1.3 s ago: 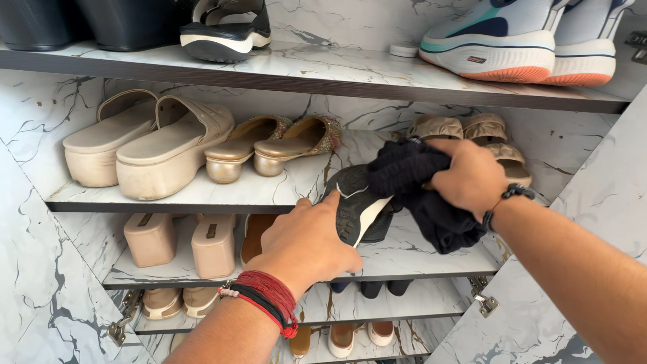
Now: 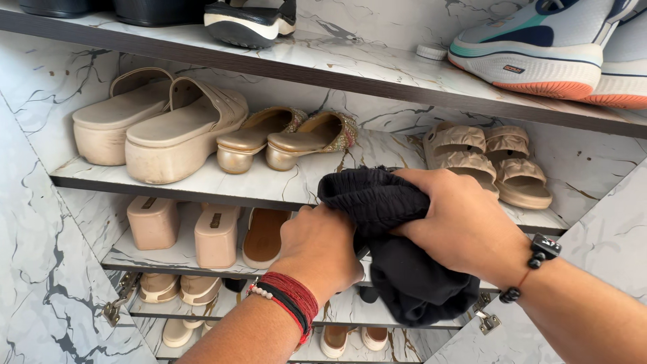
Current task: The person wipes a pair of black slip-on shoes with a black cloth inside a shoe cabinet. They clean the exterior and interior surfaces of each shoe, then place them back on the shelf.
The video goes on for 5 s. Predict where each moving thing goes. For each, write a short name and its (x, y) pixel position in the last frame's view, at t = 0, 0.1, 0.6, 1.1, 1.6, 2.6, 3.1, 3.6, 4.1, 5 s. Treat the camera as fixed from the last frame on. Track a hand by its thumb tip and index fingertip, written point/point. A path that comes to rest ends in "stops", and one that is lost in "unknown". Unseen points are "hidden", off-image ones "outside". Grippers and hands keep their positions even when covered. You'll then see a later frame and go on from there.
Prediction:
black slip-on sandal with white trim: hidden hidden (380, 211) (367, 231) (378, 203) (361, 237) (395, 221) (405, 158) (373, 195) (355, 202)
black cloth: (396, 241) (398, 232) (422, 165) (402, 210) (436, 201) (408, 218) (439, 255) (451, 236) (456, 181) (401, 190)
left hand: (349, 270)/(339, 243) (344, 267)/(340, 243) (349, 277)/(336, 199) (342, 286)/(334, 203) (369, 270)/(339, 203) (316, 197)/(367, 216) (380, 183)/(395, 203) (405, 191)/(393, 172) (362, 243)/(322, 177) (352, 246)/(322, 203)
right hand: (397, 227)/(386, 183) (405, 217)/(394, 176) (438, 159)/(433, 130) (423, 199)/(400, 172) (463, 195)/(452, 154) (445, 232)/(407, 182) (452, 245)/(452, 195) (475, 213)/(455, 207) (464, 165)/(457, 136) (414, 183)/(394, 153)

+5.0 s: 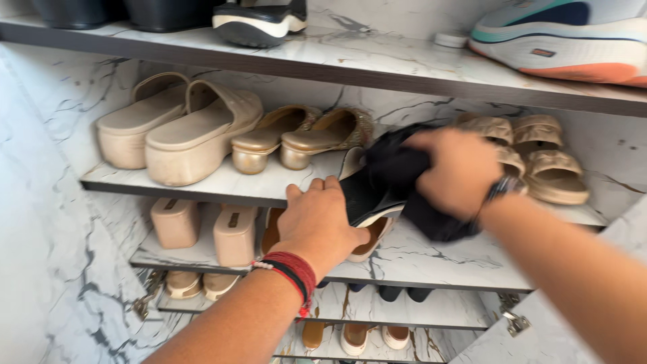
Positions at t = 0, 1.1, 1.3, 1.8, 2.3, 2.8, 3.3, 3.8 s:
black slip-on sandal with white trim: (366, 195) (371, 187) (364, 189) (369, 194) (366, 196) (363, 195) (353, 168) (335, 237)
black cloth: (414, 182) (445, 147) (436, 158) (419, 158) (428, 177) (402, 161) (390, 220) (343, 194)
left hand: (362, 240)/(332, 196) (358, 242)/(325, 182) (363, 241)/(325, 189) (364, 251)/(330, 194) (364, 248)/(326, 196) (362, 252)/(327, 187) (356, 271)/(331, 197) (336, 250)/(330, 215)
right hand: (428, 176)/(407, 143) (466, 124)/(465, 119) (445, 148)/(452, 124) (450, 144)/(427, 109) (423, 177)/(417, 137) (409, 156)/(396, 113) (422, 225)/(376, 201) (379, 208)/(336, 169)

